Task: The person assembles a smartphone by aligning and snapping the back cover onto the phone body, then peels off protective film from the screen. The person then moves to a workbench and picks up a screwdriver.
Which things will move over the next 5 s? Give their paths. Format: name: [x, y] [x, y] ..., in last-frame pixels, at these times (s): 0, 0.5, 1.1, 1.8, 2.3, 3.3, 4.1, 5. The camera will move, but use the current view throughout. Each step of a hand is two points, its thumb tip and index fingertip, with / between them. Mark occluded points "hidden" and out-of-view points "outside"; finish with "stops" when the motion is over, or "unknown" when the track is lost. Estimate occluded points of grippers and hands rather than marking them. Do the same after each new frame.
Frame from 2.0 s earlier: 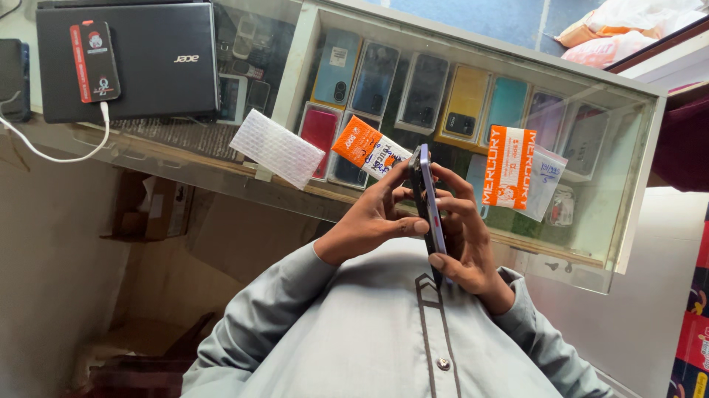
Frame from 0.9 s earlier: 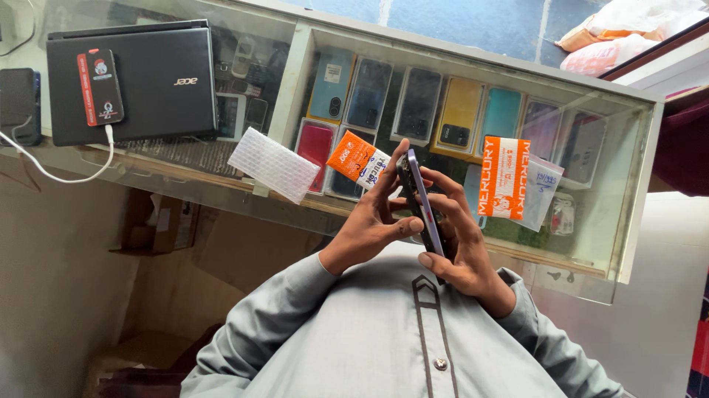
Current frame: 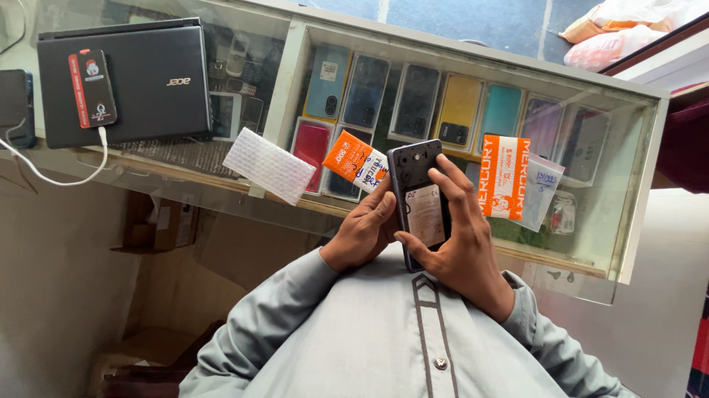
black smartphone with lavender frame: [422, 206] [426, 212] [437, 228] [444, 214] [451, 226] [421, 190] [424, 185] [430, 188]
left hand: [388, 194]/[403, 164] [411, 203]/[426, 184] [421, 201]/[432, 201] [432, 200]/[438, 194] [430, 220]/[447, 203] [374, 154]/[398, 162] [383, 162]/[391, 154] [417, 186]/[413, 175]
right hand: [397, 235]/[435, 171] [462, 184]/[469, 151] [473, 197]/[472, 184] [469, 205]/[471, 190] [468, 233]/[473, 212] [450, 195]/[449, 192] [449, 203]/[460, 189] [426, 190]/[433, 176]

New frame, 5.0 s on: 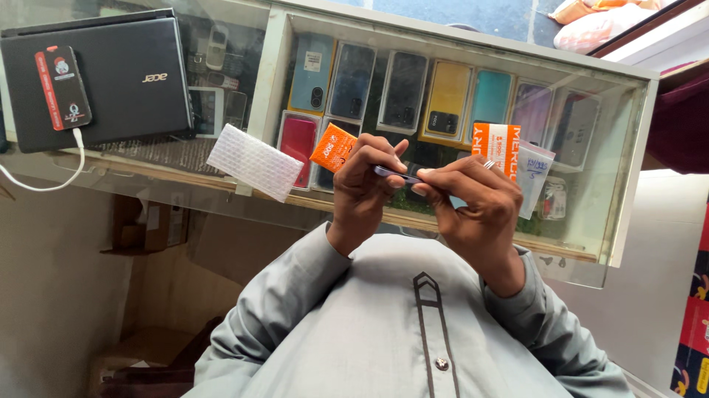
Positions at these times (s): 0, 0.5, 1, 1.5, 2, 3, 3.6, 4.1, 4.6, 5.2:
black smartphone with lavender frame: [419, 181] [419, 173] [424, 171] [418, 162] [430, 174] [406, 203] [401, 202] [398, 195] [380, 185] [378, 177]
left hand: [405, 180]/[401, 168] [361, 155]/[370, 150] [355, 145]/[368, 144] [349, 146]/[377, 146] [400, 170]/[407, 165] [403, 155]/[411, 160] [388, 149]/[407, 157] [370, 146]/[390, 154] [343, 145]/[372, 154] [338, 141]/[359, 140]
right hand: [415, 183]/[421, 169] [455, 191]/[463, 172] [480, 179]/[485, 176] [469, 176]/[473, 170] [476, 165]/[475, 159] [424, 155]/[417, 157] [432, 153]/[419, 163] [421, 176]/[412, 179] [405, 215]/[405, 211] [419, 207]/[414, 202]

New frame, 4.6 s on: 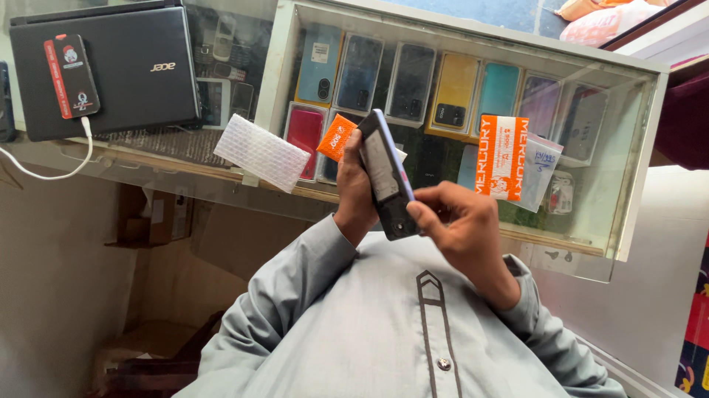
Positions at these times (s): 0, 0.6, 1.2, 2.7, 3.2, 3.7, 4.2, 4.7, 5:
black smartphone with lavender frame: [388, 175] [386, 168] [410, 190] [397, 197] [408, 187] [403, 196] [413, 201] [423, 194] [420, 192]
left hand: [351, 135]/[380, 144] [346, 131]/[367, 130] [383, 161]/[384, 169] [368, 144]/[387, 141] [380, 136]/[393, 137] [393, 148]/[400, 157] [400, 162]/[414, 170] [410, 175]/[418, 185] [412, 173]/[417, 183]
right hand: [413, 204]/[413, 201] [428, 197]/[422, 193] [449, 167]/[444, 171] [425, 186]/[421, 200] [436, 177]/[425, 192] [425, 167]/[419, 175] [438, 151]/[428, 151] [462, 138]/[451, 146] [461, 138]/[456, 144]

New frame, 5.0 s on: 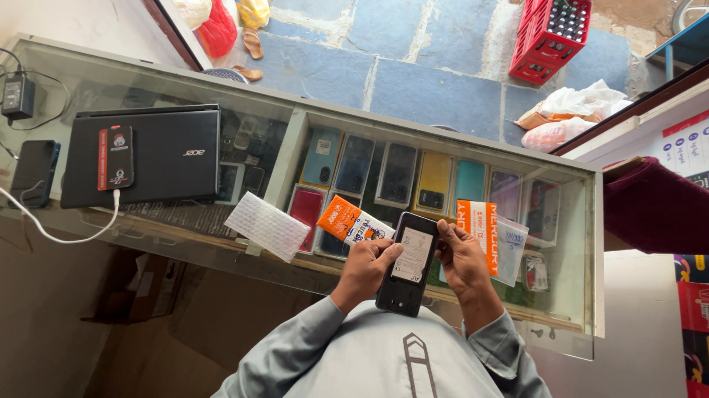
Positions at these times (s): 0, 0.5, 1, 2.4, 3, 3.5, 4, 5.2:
black smartphone with lavender frame: [408, 263] [407, 256] [398, 257] [404, 252] [405, 248] [404, 251] [399, 252] [396, 251]
left hand: [400, 246]/[405, 255] [397, 239]/[408, 244] [384, 248]/[393, 256] [359, 210]/[376, 233] [381, 245]/[376, 207] [379, 246]/[372, 207] [368, 227]/[372, 204] [370, 228]/[370, 200]
right hand: [441, 217]/[437, 222] [443, 219]/[437, 219] [424, 246]/[429, 221] [431, 250]/[425, 229] [433, 251]/[436, 221] [430, 255]/[430, 228] [421, 261]/[418, 235] [418, 262]/[420, 233]

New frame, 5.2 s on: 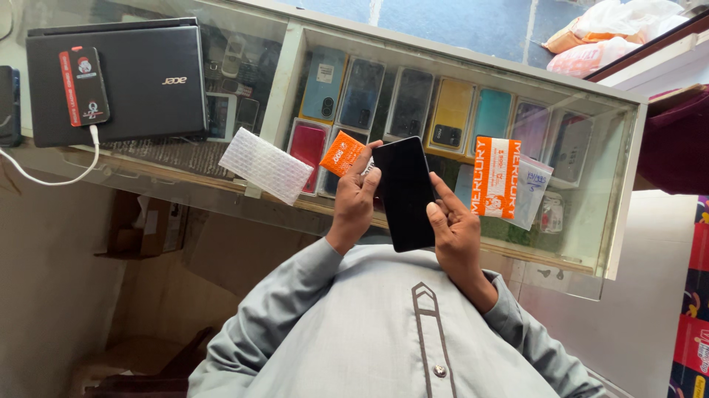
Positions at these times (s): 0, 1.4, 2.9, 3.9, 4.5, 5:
black smartphone with lavender frame: [407, 195] [418, 184] [414, 179] [397, 235] [380, 221] [390, 207]
left hand: [379, 169]/[379, 138] [391, 172]/[387, 133] [404, 175]/[404, 148] [394, 227]/[392, 218] [381, 208]/[377, 195] [401, 184]/[385, 170]
right hand: [430, 206]/[434, 175] [443, 195]/[446, 165] [437, 190]/[437, 161] [413, 211]/[429, 221] [399, 201]/[414, 216] [411, 202]/[419, 216]

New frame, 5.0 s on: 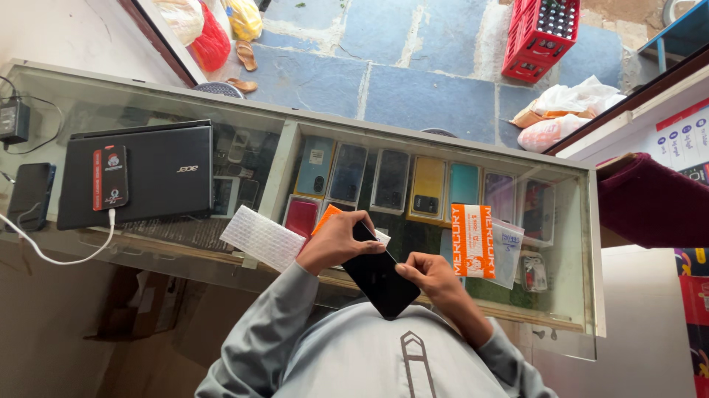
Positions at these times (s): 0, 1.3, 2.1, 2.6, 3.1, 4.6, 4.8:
right hand: [397, 266]/[406, 279] [397, 257]/[411, 277] [408, 280]/[406, 282] [402, 270]/[409, 282] [401, 260]/[410, 277] stops

